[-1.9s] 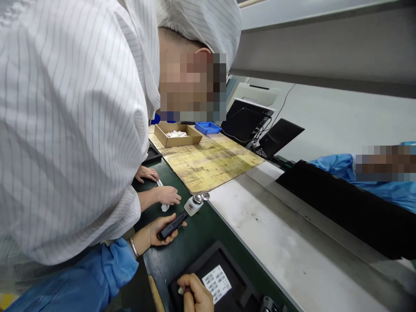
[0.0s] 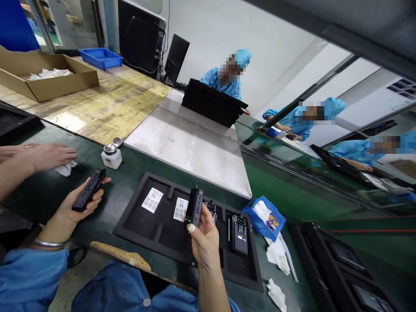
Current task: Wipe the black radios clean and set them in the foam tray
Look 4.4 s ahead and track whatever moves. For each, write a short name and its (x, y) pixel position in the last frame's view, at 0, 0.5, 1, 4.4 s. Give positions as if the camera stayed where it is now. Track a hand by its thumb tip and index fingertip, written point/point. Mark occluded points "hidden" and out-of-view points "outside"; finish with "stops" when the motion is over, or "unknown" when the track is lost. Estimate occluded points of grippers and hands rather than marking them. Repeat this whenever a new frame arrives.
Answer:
black radio: (194, 208) (195, 207) (192, 201) (184, 201)
black radio: (239, 235) (239, 235) (239, 235) (250, 232)
right hand: (190, 223)/(200, 202) (189, 223)/(202, 203) (183, 208)/(198, 196) (256, 246)/(262, 239)

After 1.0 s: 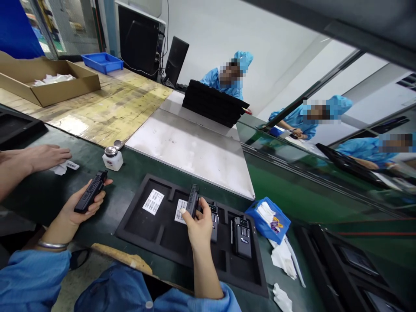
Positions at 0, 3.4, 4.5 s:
black radio: (242, 237) (253, 235) (248, 228)
right hand: (184, 210)/(199, 198) (259, 249)/(266, 242) (233, 229)/(254, 222)

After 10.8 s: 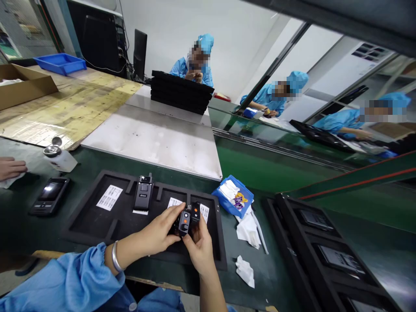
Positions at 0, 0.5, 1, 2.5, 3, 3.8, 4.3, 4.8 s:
black radio: (185, 221) (172, 208) (173, 217) (170, 185) (182, 194) (174, 203) stops
black radio: (195, 215) (195, 212) (193, 225) (214, 197) (201, 203) stops
small white wiping cloth: (247, 231) (247, 231) (247, 231) (247, 231) (247, 231) (247, 231) (251, 236) (234, 200)
left hand: (176, 236)/(185, 203) (172, 208)/(174, 196) (167, 218)/(178, 209) (168, 200)/(169, 181) (183, 203)/(176, 180) (163, 233)/(166, 230) (155, 224)/(161, 224) (150, 187)/(139, 169)
right hand: (184, 231)/(195, 209) (201, 217)/(203, 205) (197, 232)/(195, 215) (211, 216)/(214, 198) (195, 210)/(205, 198) (271, 269)/(266, 261) (263, 243)/(261, 240) (234, 205)/(233, 202)

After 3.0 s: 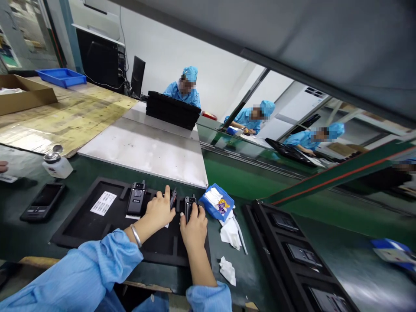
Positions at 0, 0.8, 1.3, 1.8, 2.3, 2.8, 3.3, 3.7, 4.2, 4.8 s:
black radio: (136, 200) (136, 200) (136, 200) (139, 193) (143, 195) (132, 211) (135, 218) (135, 219) (133, 219) (134, 214)
black radio: (172, 199) (165, 208) stops
small white wiping cloth: (229, 234) (229, 234) (233, 239) (216, 204) (162, 194) (138, 200) (141, 196) (143, 201) (144, 201) (138, 197)
left hand: (173, 207)/(167, 186) (155, 234)/(157, 232) (148, 226)/(153, 227) (144, 193)/(134, 176) (142, 198)/(134, 175) (128, 219)/(122, 190) (126, 223)/(124, 195) (125, 224)/(124, 195) (126, 223)/(125, 194) (127, 222)/(125, 192)
right hand: (184, 213)/(193, 203) (248, 264)/(245, 259) (242, 243)/(241, 241) (216, 207)/(216, 206) (163, 194)/(163, 192) (149, 202)/(138, 198) (151, 197)/(138, 196) (155, 201)/(142, 201) (157, 201)/(145, 199) (148, 197)/(136, 198)

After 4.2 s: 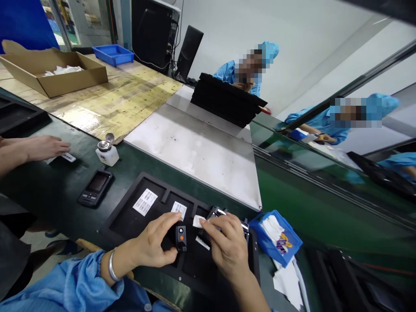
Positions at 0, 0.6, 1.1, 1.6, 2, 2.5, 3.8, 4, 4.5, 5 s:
black radio: (180, 237) (181, 231) (186, 207) (181, 205) stops
black radio: (209, 225) (209, 225) (209, 225) (216, 227) (226, 227) (217, 270) (223, 272) (216, 270) (219, 270) (223, 259)
small white wiping cloth: (198, 222) (191, 215) (237, 253) outside outside (247, 296) (261, 282) (236, 272) (241, 276) (271, 279)
left hand: (172, 240)/(180, 212) (173, 238)/(179, 207) (187, 212)/(184, 181) (221, 219)/(219, 188) (229, 241)/(232, 204) (217, 286)/(235, 256) (216, 280)/(230, 247) (215, 277)/(231, 248) (214, 278)/(230, 248) (218, 262)/(228, 229)
right hand: (215, 227)/(201, 221) (204, 219)/(189, 217) (243, 263)/(239, 251) outside outside (260, 302)/(244, 291) (271, 291)/(250, 275) (252, 283)/(233, 271) (255, 284)/(235, 271) (278, 291)/(261, 273)

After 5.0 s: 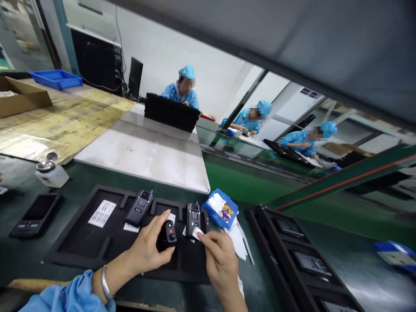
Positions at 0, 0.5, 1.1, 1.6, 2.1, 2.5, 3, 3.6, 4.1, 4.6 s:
black radio: (168, 234) (170, 226) (170, 216) stops
black radio: (193, 220) (193, 220) (195, 227) (203, 249) (199, 259) (196, 255) (198, 253) (199, 230) (197, 223) (196, 221)
small white wiping cloth: (198, 233) (204, 251) (213, 253) (221, 255) (209, 251) (207, 250) (217, 248) (225, 254) (223, 255) (190, 255)
left hand: (169, 241)/(169, 209) (179, 209)/(172, 186) (205, 214)/(199, 188) (201, 265)/(207, 229) (199, 269)/(205, 237) (199, 265)/(203, 233) (199, 264)/(202, 229) (202, 238)/(199, 206) (201, 220)/(196, 199) (189, 253)/(190, 248)
right hand: (208, 243)/(196, 235) (211, 261)/(206, 249) (217, 263)/(216, 252) (226, 264)/(224, 253) (225, 261)/(209, 254) (223, 260)/(207, 253) (228, 257)/(213, 249) (231, 262)/(228, 253) (228, 262)/(226, 254) (193, 263)/(191, 251)

